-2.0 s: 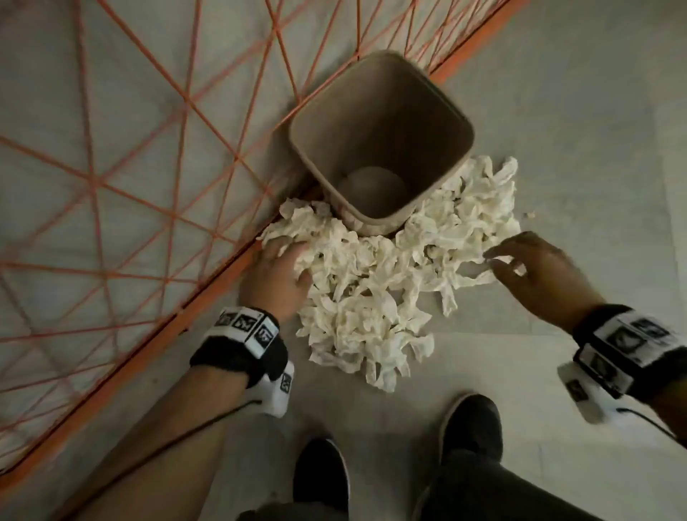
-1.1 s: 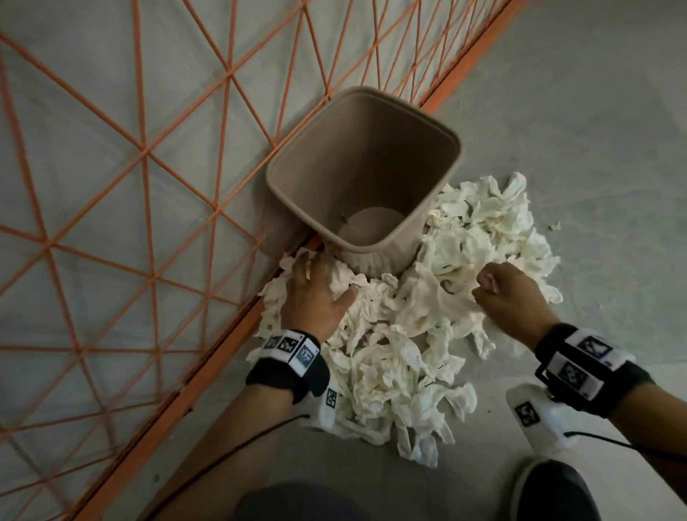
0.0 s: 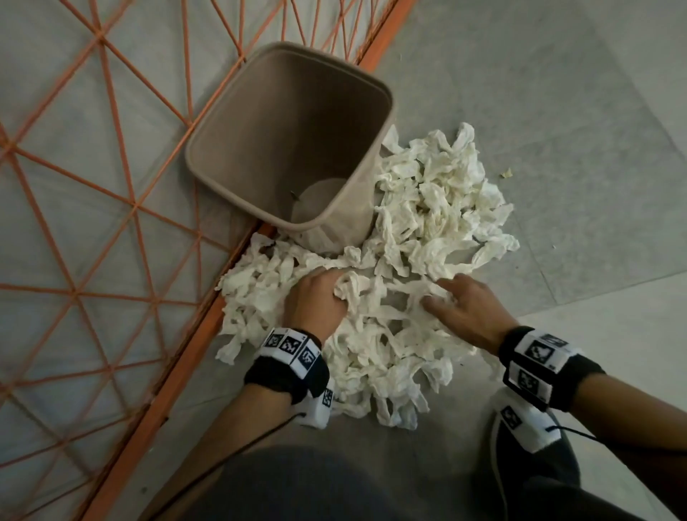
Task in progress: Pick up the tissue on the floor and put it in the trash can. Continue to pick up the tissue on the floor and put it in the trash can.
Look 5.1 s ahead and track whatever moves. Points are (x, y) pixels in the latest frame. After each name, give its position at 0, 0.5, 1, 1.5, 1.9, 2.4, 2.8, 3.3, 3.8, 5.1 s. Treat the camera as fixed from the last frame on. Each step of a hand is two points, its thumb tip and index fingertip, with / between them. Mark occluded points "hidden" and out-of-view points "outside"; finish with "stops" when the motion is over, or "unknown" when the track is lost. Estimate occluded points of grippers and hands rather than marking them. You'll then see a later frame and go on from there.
bunch of crumpled white tissues: (346, 290) (362, 316) (361, 289) (343, 327) (367, 338) (251, 311) outside (257, 120) (272, 191) (272, 191)
bunch of crumpled white tissues: (413, 317) (423, 331) (435, 331) (408, 350) (438, 357) (482, 273) outside (300, 121) (313, 192) (313, 192)
left hand: (344, 291)/(349, 277) (355, 322)/(365, 279) (363, 291)/(353, 287) (366, 305)/(363, 291) (373, 342)/(364, 330) (310, 246)/(312, 276) outside (273, 174)/(272, 98) (276, 294)/(280, 286) (314, 358)/(313, 337)
right hand: (422, 296)/(426, 293) (436, 322)/(409, 294) (452, 324)/(452, 327) (410, 365)/(399, 324) (446, 346)/(438, 339) (468, 235)/(478, 269) outside (269, 151)/(260, 94) (392, 143)/(368, 108) (351, 359)/(324, 308)

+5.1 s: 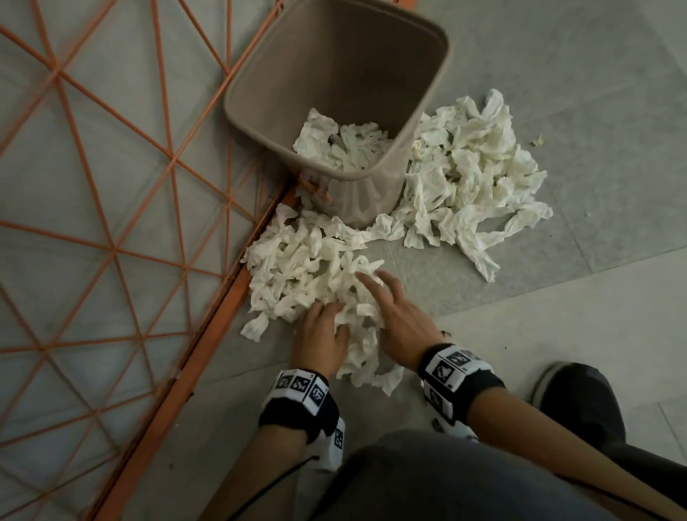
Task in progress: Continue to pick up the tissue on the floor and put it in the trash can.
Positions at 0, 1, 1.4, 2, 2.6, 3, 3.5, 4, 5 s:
bunch of crumpled white tissues: (317, 281) (338, 322) (245, 327) (316, 308) (298, 360) (303, 292) (319, 269) (371, 260) (346, 210)
bunch of crumpled white tissues: (367, 328) (388, 318) (331, 319) (361, 342) (340, 411) (365, 390) (431, 373) (456, 352) (474, 212)
left hand: (345, 328)/(343, 308) (344, 335)/(338, 315) (235, 333)/(234, 310) (323, 324)/(308, 310) (298, 369)/(293, 367) (299, 310)/(301, 268) (327, 286)/(314, 284) (352, 265)/(365, 224) (363, 181)/(355, 182)
right hand: (385, 327)/(358, 275) (386, 302)/(400, 305) (340, 298)/(327, 279) (361, 328)/(361, 317) (342, 426)/(327, 377) (371, 386)/(356, 370) (415, 397)/(422, 357) (440, 355)/(455, 349) (469, 198)/(477, 182)

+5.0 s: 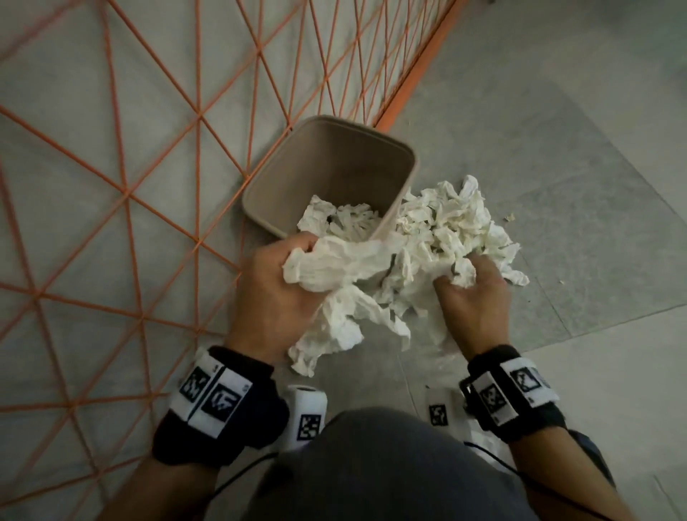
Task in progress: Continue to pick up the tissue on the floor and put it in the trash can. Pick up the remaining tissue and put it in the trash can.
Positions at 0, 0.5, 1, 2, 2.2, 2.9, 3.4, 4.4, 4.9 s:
bunch of crumpled white tissues: (335, 285) (318, 95) (331, 214) stops
bunch of crumpled white tissues: (445, 285) (356, 148) (375, 234) stops
bunch of crumpled white tissues: (288, 312) (288, 312) (288, 312) (330, 312) (336, 313) (359, 317) (409, 327) (435, 260) (450, 297)
bunch of crumpled white tissues: (451, 223) (451, 223) (451, 223) (433, 295) (429, 315) (443, 412) (444, 407) (487, 277) (468, 270)
left hand: (343, 269)/(336, 270) (348, 79)/(335, 73) (304, 169)/(312, 138) (310, 328)/(313, 300) (315, 318)/(309, 282) (373, 345)/(369, 319) (402, 340)/(402, 325) (428, 275)/(430, 233) (449, 304)/(442, 297)
right hand: (440, 273)/(447, 259) (336, 77)/(332, 82) (420, 108)/(397, 86) (439, 308)/(430, 293) (440, 310)/(436, 324) (449, 400)/(444, 370) (460, 403)/(453, 396) (479, 281)/(490, 290) (472, 276)/(459, 231)

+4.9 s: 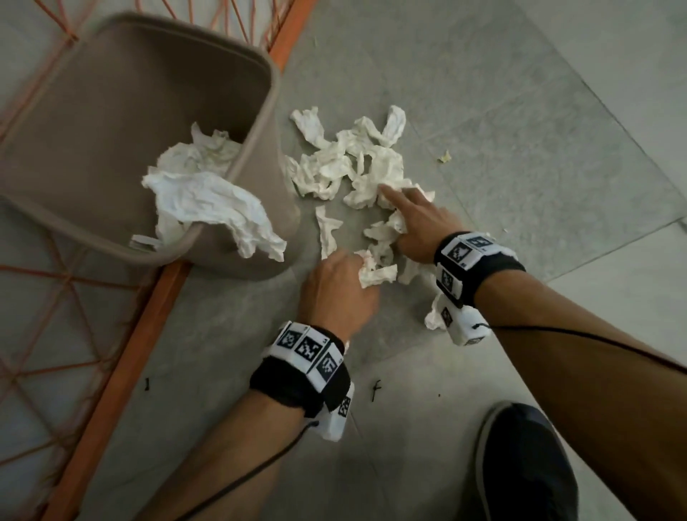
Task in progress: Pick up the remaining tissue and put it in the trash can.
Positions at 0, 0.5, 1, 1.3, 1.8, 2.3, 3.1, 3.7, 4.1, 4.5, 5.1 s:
bunch of crumpled white tissues: (217, 204) (217, 204) (217, 204) (217, 204) (217, 204) (217, 204) (210, 155) (205, 178) stops
bunch of crumpled white tissues: (374, 271) (350, 177) (379, 260) (351, 295) (123, 102) (151, 120) stops
bunch of crumpled white tissues: (399, 231) (412, 278) (443, 283) (428, 225) (150, 34) (200, 108) stops
twisted white tissue strip: hidden hidden hidden hidden (337, 339) (337, 339) (337, 339) (362, 337) (376, 336) (374, 241) (357, 158)
small wad of white tissues: (376, 134) (376, 134) (376, 134) (376, 134) (376, 134) (376, 134) (376, 134) (376, 134) (375, 128) (378, 172) (412, 261)
left hand: (373, 281)/(365, 271) (360, 208)/(353, 157) (381, 273)/(374, 263) (356, 306)/(354, 285) (102, 89)/(123, 56) (62, 126)/(87, 72) (149, 172)/(191, 166) (394, 256)/(400, 228) (399, 389)/(390, 371) (362, 245)/(372, 253) (352, 176)/(350, 156)
right hand: (402, 239)/(382, 183) (405, 279)/(424, 275) (434, 273)/(441, 285) (389, 223)/(400, 205) outside outside (467, 178)/(440, 180) (416, 170)/(401, 143) (375, 180)/(357, 135) (392, 193)/(385, 192) (399, 264)/(393, 237)

